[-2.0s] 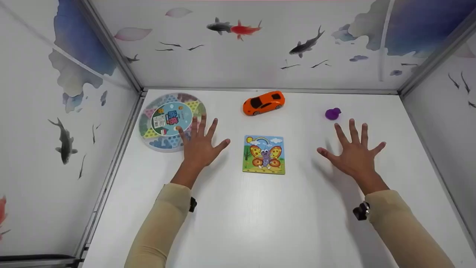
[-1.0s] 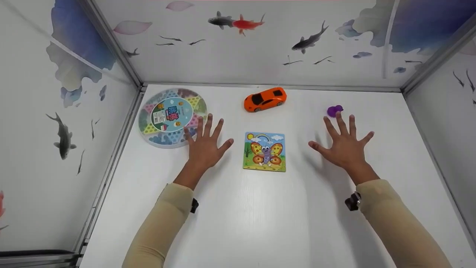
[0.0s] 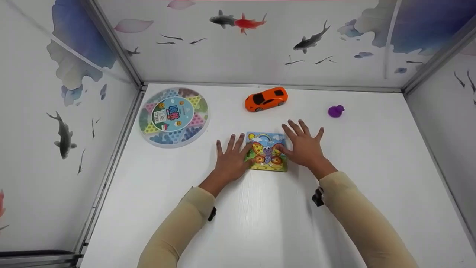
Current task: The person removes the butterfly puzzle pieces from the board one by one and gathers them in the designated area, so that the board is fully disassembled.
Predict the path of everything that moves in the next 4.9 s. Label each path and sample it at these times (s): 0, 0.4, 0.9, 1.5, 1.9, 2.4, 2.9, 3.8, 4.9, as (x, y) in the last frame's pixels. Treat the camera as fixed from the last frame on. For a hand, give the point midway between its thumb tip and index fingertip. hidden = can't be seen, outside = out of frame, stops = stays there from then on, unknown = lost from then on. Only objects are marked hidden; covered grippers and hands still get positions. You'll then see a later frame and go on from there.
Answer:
jigsaw piece with yellow sun: (254, 138) (254, 138) (254, 138) (253, 137) (253, 137) (254, 138) (253, 137) (253, 139) (288, 139)
right hand: (283, 137) (268, 143) (260, 146) (257, 144) (256, 141) (256, 142) (255, 141) (252, 142) (287, 141)

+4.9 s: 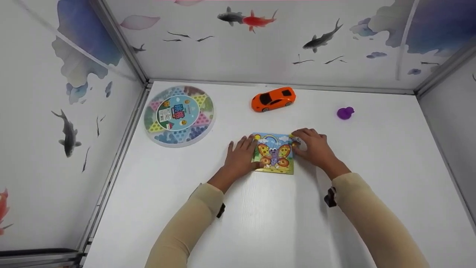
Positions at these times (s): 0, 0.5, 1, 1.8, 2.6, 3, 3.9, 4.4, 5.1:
jigsaw piece with yellow sun: (295, 141) (309, 142) (308, 142) hidden (309, 142) stops
right hand: (295, 143) (309, 146) (310, 147) (289, 147) (275, 143) (273, 143) (272, 143) (272, 142) (277, 140)

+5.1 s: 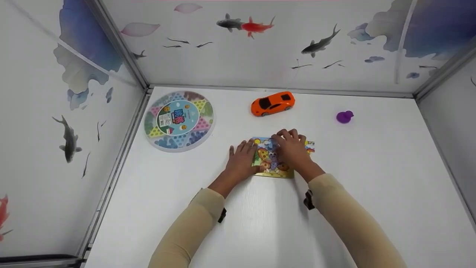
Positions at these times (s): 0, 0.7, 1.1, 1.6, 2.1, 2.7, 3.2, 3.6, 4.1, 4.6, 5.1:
blue jigsaw piece with rainbow: (274, 143) (288, 144) (302, 145) (320, 146) (323, 147) stops
right hand: (276, 144) (292, 145) (307, 145) (321, 146) (326, 149) (326, 149) (326, 149) (307, 147) (288, 148) (283, 147) (283, 147)

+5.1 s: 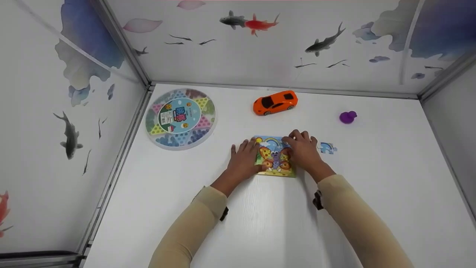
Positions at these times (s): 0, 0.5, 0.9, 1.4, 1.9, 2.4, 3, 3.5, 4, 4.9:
jigsaw piece with cloud and wing tip: (286, 144) (286, 144) (286, 144) (285, 144) (283, 144) (283, 144) (288, 144) (298, 143) (312, 144) (335, 148)
right hand: (285, 147) (284, 146) (284, 146) (284, 146) (282, 150) (283, 151) (288, 152) (299, 149) (313, 149) (335, 151)

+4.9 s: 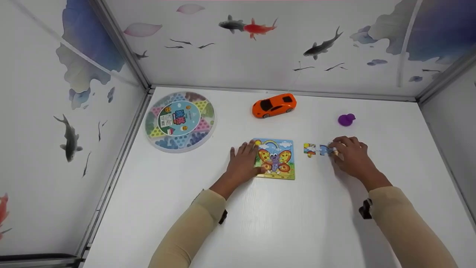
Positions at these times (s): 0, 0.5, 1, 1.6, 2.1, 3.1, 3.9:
right hand: (334, 153) (340, 155) (341, 154) (341, 157) (342, 158) (299, 155) (264, 158)

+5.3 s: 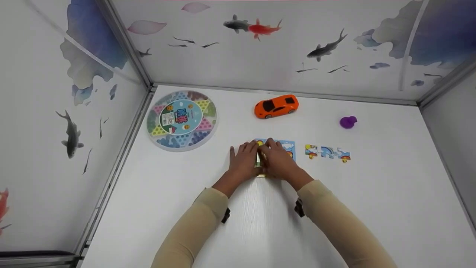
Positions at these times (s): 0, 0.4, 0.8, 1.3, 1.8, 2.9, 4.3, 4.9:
jigsaw piece with green tree: (260, 158) (260, 158) (260, 158) (261, 158) (265, 156) (305, 163) (309, 165) (310, 165)
right hand: (262, 159) (262, 159) (261, 160) (263, 161) (274, 160) (308, 168) (311, 169) (312, 169)

